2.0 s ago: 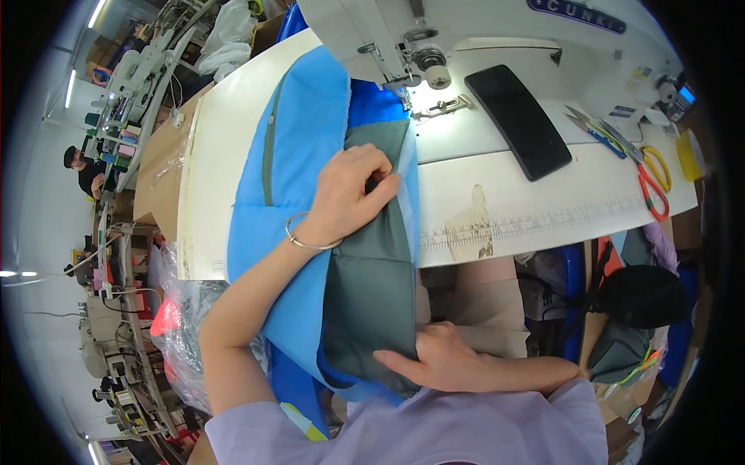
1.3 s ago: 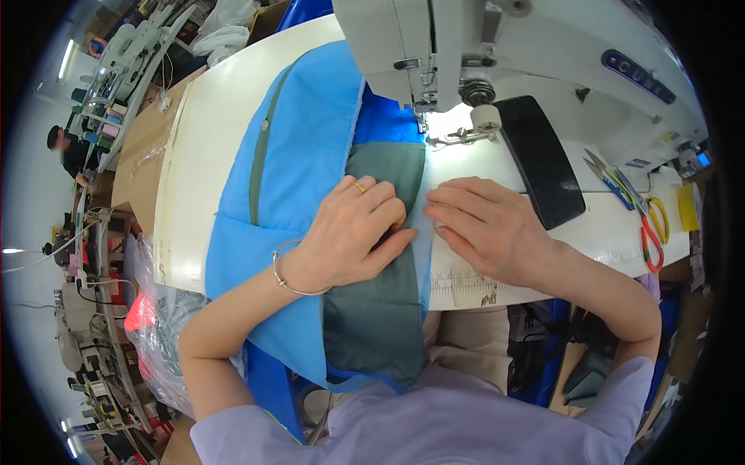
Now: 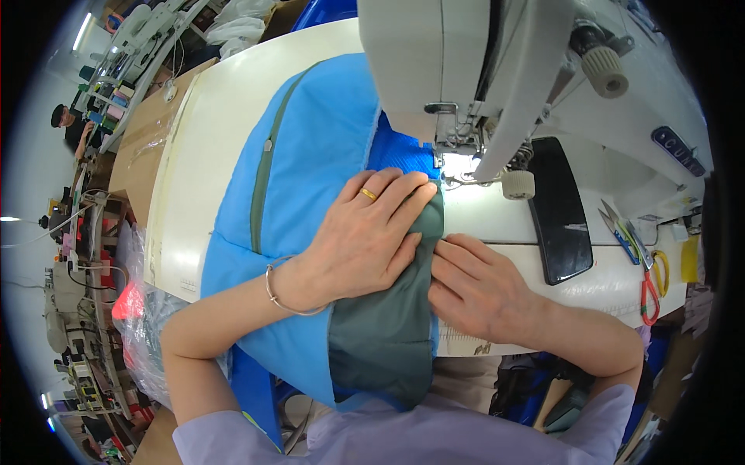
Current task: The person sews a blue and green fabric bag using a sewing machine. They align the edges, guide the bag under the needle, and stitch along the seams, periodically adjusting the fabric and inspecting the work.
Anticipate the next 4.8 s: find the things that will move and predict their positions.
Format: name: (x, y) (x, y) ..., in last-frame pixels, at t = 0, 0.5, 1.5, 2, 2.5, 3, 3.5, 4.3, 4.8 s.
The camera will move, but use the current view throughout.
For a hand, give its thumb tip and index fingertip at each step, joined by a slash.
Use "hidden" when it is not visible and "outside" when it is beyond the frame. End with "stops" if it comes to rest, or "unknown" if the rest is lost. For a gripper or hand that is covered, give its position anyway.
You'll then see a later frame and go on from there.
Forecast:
blue and green fabric bag: (328, 236) (327, 234) (333, 241) (330, 250) (332, 261) (318, 264) (317, 267) (333, 245) (319, 227)
left hand: (409, 236)/(432, 186) (414, 221)/(436, 177) (412, 207)/(449, 188) (407, 199)/(444, 185) (402, 194)/(440, 181) (396, 199)/(434, 181) (373, 261)/(419, 256) (392, 206)/(432, 197) (335, 188)/(354, 147)
right hand: (441, 297)/(438, 284) (442, 283)/(439, 268) (438, 273)/(438, 257) (439, 316)/(430, 293) (406, 379)/(421, 338) (337, 400)/(330, 385) (350, 408)/(343, 390) (368, 378)/(359, 350) (347, 367)/(339, 354)

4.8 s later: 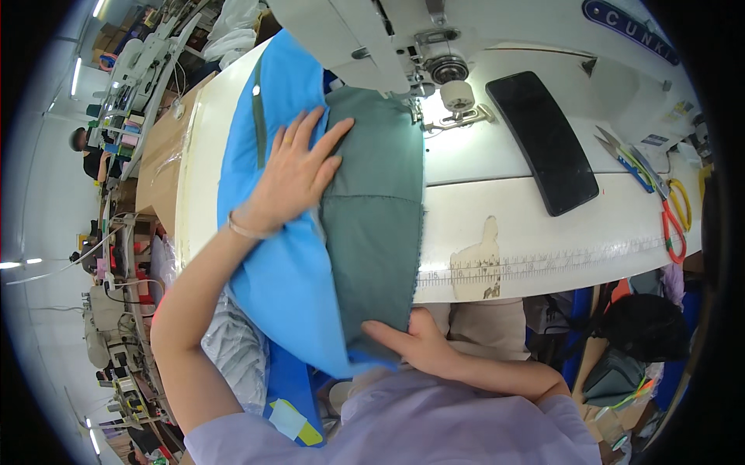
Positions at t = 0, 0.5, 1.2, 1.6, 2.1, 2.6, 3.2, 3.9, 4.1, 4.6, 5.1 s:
blue and green fabric bag: (321, 195) (317, 213) (319, 215) (325, 211) (325, 218) (326, 217) (328, 215) (326, 213) (327, 213) (329, 212) (330, 200)
left hand: (334, 160)/(345, 120) (392, 212)/(417, 185) (385, 212)/(407, 191) (379, 155)/(392, 124) (386, 169)/(389, 131) (400, 209)/(406, 192) (410, 211)/(406, 194) (405, 210)/(413, 192) (410, 212)/(417, 195) (418, 221)/(425, 199) (421, 198)/(421, 179)
right hand: (363, 328)/(358, 318) (369, 326)/(374, 323) (412, 324)/(398, 307) (416, 323)/(399, 308) (427, 326)/(405, 316) (434, 314)/(421, 291) (437, 290)/(438, 266) (432, 310)/(430, 293) (435, 312)/(431, 293) (436, 315)/(432, 294) (441, 300)/(429, 274)

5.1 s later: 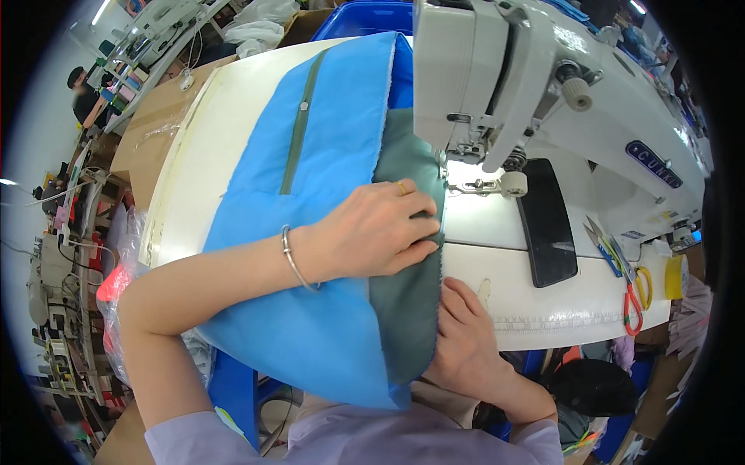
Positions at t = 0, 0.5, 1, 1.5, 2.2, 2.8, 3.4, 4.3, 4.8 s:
blue and green fabric bag: (335, 228) (333, 222) (329, 226) (295, 227) (333, 224) (326, 241) (314, 250) (281, 312) (322, 250)
left hand: (424, 247)/(428, 231) (435, 218)/(433, 202) (432, 222)/(430, 206) (379, 208)/(387, 197) (426, 165)/(429, 148) (425, 165)/(437, 143) (328, 317)/(325, 310) (136, 306)/(131, 298) (390, 244)/(403, 227)
right hand: (421, 343)/(415, 318) (423, 335)/(415, 301) (435, 324)/(420, 299) (390, 351)/(364, 322) (407, 337)/(394, 318) (418, 358)/(404, 346) (353, 379)/(347, 361) (439, 256)/(441, 235) (431, 217)/(442, 210)

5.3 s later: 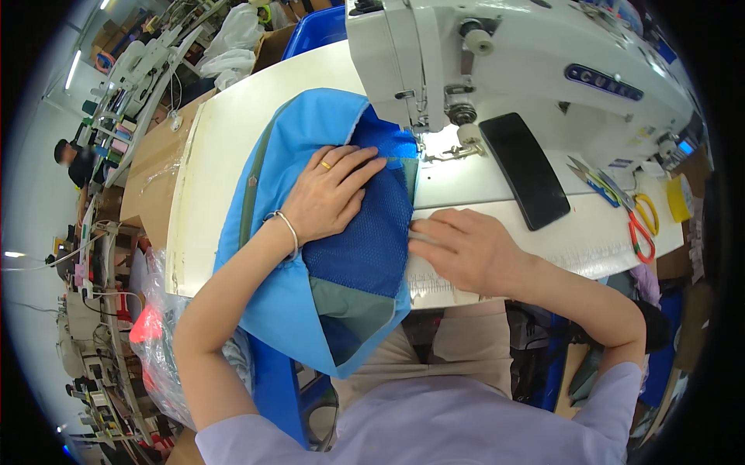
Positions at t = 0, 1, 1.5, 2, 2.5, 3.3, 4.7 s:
blue and green fabric bag: (320, 227) (340, 209) (341, 215) (342, 217) (344, 219) (338, 221) (343, 229)
left hand: (356, 191)/(380, 160) (415, 176)/(402, 168) (413, 217)/(410, 194) (421, 216)/(416, 219) (429, 222)/(432, 199) (413, 239)/(409, 221) (390, 179)/(394, 172)
right hand: (431, 257)/(416, 243) (464, 235)/(460, 225) (447, 220)/(441, 217) (447, 218)/(444, 193) (445, 225)/(447, 209) (451, 241)/(428, 226) (430, 256)/(425, 239)

